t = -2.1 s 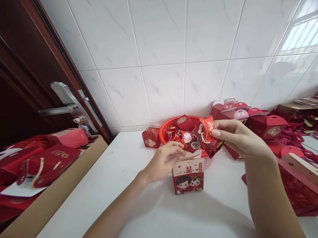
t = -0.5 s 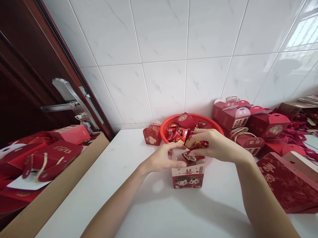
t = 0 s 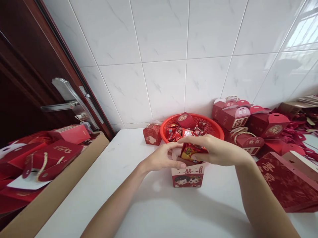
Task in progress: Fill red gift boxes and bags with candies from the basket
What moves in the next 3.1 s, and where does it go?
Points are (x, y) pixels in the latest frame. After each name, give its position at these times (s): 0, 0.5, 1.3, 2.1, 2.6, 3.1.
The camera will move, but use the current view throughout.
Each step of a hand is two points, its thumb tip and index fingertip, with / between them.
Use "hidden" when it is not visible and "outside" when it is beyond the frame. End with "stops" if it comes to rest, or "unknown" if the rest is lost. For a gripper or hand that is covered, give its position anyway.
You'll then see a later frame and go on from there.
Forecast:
red and cream gift bag with cartoon couple: (188, 174) (189, 170) (187, 168) (235, 183) (266, 179) (281, 177)
left hand: (188, 168)/(188, 148) (186, 165)/(190, 149) (183, 153)/(185, 153) (194, 173)/(195, 169) (263, 226)/(261, 199) (254, 201)/(270, 190)
right hand: (192, 155)/(176, 144) (197, 144)/(190, 140) (201, 154)/(206, 152) (253, 176)/(260, 190) (284, 187)/(289, 184) (237, 182)/(233, 179)

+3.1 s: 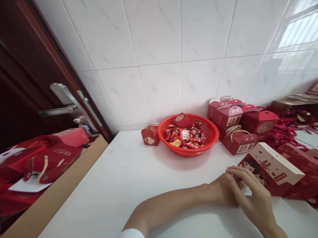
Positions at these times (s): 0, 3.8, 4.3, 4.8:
red gift box with red cord handles: hidden (175, 175) (172, 174) (164, 169)
dark red gift box with gold rope handles: (52, 163) hidden hidden (106, 142)
right hand: (229, 176)/(226, 174) (187, 191)/(186, 164) (172, 191)/(172, 164) (165, 186)/(160, 163)

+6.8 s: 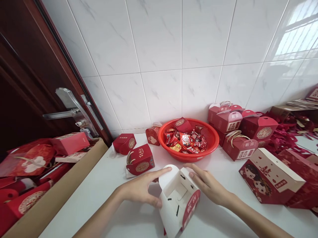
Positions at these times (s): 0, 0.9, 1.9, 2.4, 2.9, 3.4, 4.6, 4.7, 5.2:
red gift box with red cord handles: (179, 200) (185, 182) stops
left hand: (162, 209)/(170, 166) (177, 149)/(180, 149) unknown
right hand: (190, 172)/(182, 168) (190, 151)/(189, 147) (197, 151)/(194, 149) (195, 144)/(191, 142) (193, 134)/(191, 132) (193, 134)/(192, 130) (197, 126)/(194, 127) (200, 125)/(194, 127) (193, 134)/(192, 131)

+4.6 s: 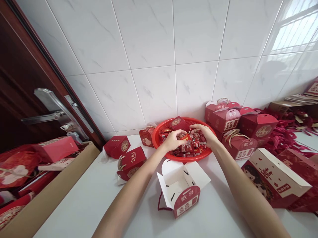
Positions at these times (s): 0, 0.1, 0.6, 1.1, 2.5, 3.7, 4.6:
handful of small wrapped candies: hidden hidden (195, 148) (197, 125) (198, 125) (198, 125) (201, 124)
left hand: (187, 143)/(188, 135) (187, 144)/(190, 137) (194, 149)/(188, 151) (184, 143)/(184, 144) (185, 160)/(187, 162) (189, 160)/(195, 160) (189, 138)/(191, 135)
right hand: (193, 126)/(190, 127) (196, 125)/(189, 127) (188, 135)/(188, 131) (190, 126)/(191, 127) (193, 126)/(194, 127) (192, 126)/(194, 127) (195, 124)/(197, 125)

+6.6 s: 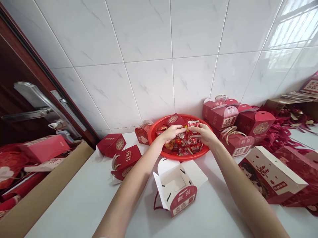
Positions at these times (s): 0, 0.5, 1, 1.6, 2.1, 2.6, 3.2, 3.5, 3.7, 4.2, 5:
handful of small wrapped candies: (193, 125) (199, 124) (200, 123) (200, 122) (203, 120) (199, 121) (203, 123) (205, 122) (203, 122) (204, 123) (202, 120)
left hand: (190, 132)/(188, 132) (181, 134)/(189, 132) (181, 142)/(186, 144) (192, 154)/(197, 148) (187, 129)/(190, 133) (189, 122)/(191, 120) (191, 134)/(194, 133) (189, 138)/(192, 138) (193, 139)/(197, 138) (191, 145)/(188, 141) (190, 123)/(189, 123)
right hand: (186, 128)/(189, 126) (191, 124)/(194, 123) (192, 122)/(195, 121) (193, 123)/(196, 121) (195, 121)/(198, 120) (193, 123)/(195, 120) (198, 119)/(203, 119) (201, 119)/(206, 119) (201, 118)/(205, 119) (202, 119)/(206, 119) (197, 117)/(197, 118)

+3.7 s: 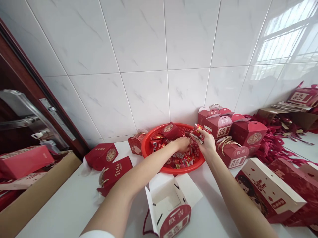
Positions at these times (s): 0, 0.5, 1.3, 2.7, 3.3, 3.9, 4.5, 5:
red gift box with red cord handles: (170, 208) (170, 208) (170, 208) (169, 213) (163, 225) (167, 226) (168, 225) (170, 208)
handful of small wrapped candies: (198, 133) (199, 134) (196, 133) outside outside hidden hidden hidden
left hand: (189, 150)/(193, 149) (186, 156)/(184, 152) (184, 134)/(184, 133) (144, 214)/(155, 186) (151, 232)/(164, 191) (160, 229)/(152, 213) (163, 229)/(158, 213) (168, 202)/(168, 190)
right hand: (196, 128)/(200, 129) (197, 129)/(201, 129) (191, 128)/(191, 128) (180, 189)/(184, 184) outside/(168, 220) (170, 221)/(178, 204) (166, 228)/(162, 193) (169, 188)/(170, 179)

